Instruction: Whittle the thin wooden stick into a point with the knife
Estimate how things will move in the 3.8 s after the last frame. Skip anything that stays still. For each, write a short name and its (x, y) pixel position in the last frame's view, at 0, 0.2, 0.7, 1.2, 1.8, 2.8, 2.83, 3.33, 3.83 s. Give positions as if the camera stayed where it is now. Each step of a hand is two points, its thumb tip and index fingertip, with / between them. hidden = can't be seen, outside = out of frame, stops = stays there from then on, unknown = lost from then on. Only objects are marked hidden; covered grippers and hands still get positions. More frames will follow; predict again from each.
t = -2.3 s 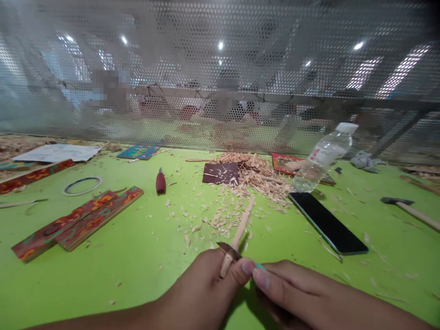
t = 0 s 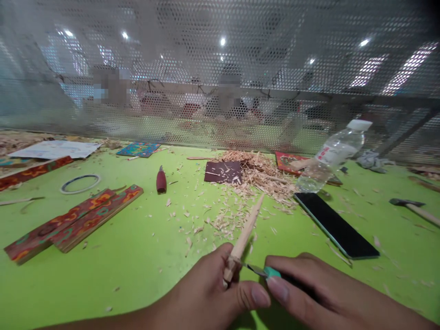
thin pale wooden stick: (243, 241) (244, 242) (245, 242) (240, 236) (233, 231) (232, 235) (232, 235) (252, 254) (257, 268)
black and teal utility knife: (274, 274) (272, 279) (271, 278) (266, 272) (263, 270) (273, 244) (273, 244) (297, 237) (301, 239)
left hand: (275, 293)/(257, 279) (278, 298)/(262, 279) (274, 293)/(261, 278) (261, 267)/(253, 276) (266, 283)/(257, 277) (256, 259)/(255, 262) (254, 257)/(255, 261) (276, 292)/(258, 280) (220, 289)/(224, 239)
right hand: (259, 280)/(272, 312) (261, 281)/(269, 313) (258, 287)/(261, 312) (256, 281)/(265, 299) (259, 282)/(266, 289) (257, 249)/(270, 271) (257, 249)/(268, 270) (260, 235)/(266, 244) (264, 231)/(274, 244)

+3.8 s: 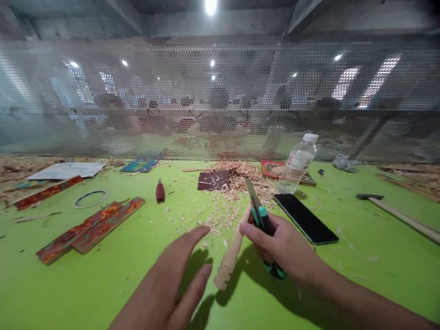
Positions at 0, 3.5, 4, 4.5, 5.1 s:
thin pale wooden stick: (233, 250) hidden hidden (207, 244) (210, 244)
black and teal utility knife: (263, 226) (249, 253) (236, 260) stops
right hand: (236, 222)/(248, 234) (234, 265)/(245, 270) (227, 274)/(241, 281) stops

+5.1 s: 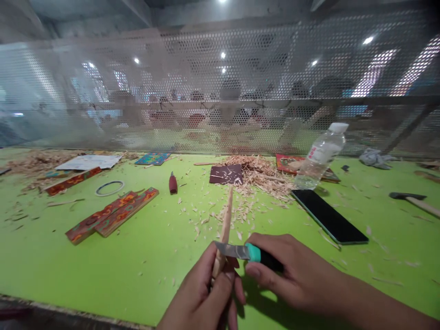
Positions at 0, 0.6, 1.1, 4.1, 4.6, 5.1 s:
thin pale wooden stick: (225, 235) (225, 239) (223, 239) hidden (235, 243) (232, 240)
black and teal utility knife: (252, 253) (254, 277) (252, 274) (262, 285) (259, 283) (266, 264)
left hand: (238, 261)/(240, 272) (240, 280)/(232, 279) (250, 291)/(236, 283) unknown
right hand: (242, 267)/(256, 273) (247, 299)/(258, 294) (250, 306)/(259, 291) (249, 296)/(267, 324) (255, 265)/(284, 318) (254, 276)/(271, 291)

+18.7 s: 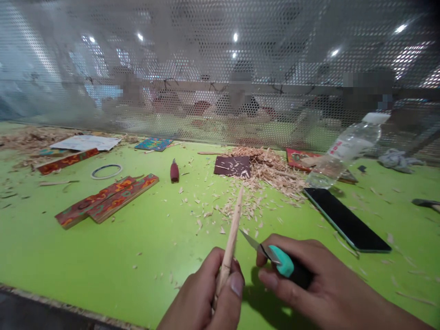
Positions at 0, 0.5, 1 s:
black and teal utility knife: (280, 261) (281, 262) (276, 278)
right hand: (252, 272)/(278, 287) (259, 274)/(284, 286) (273, 285)/(270, 313)

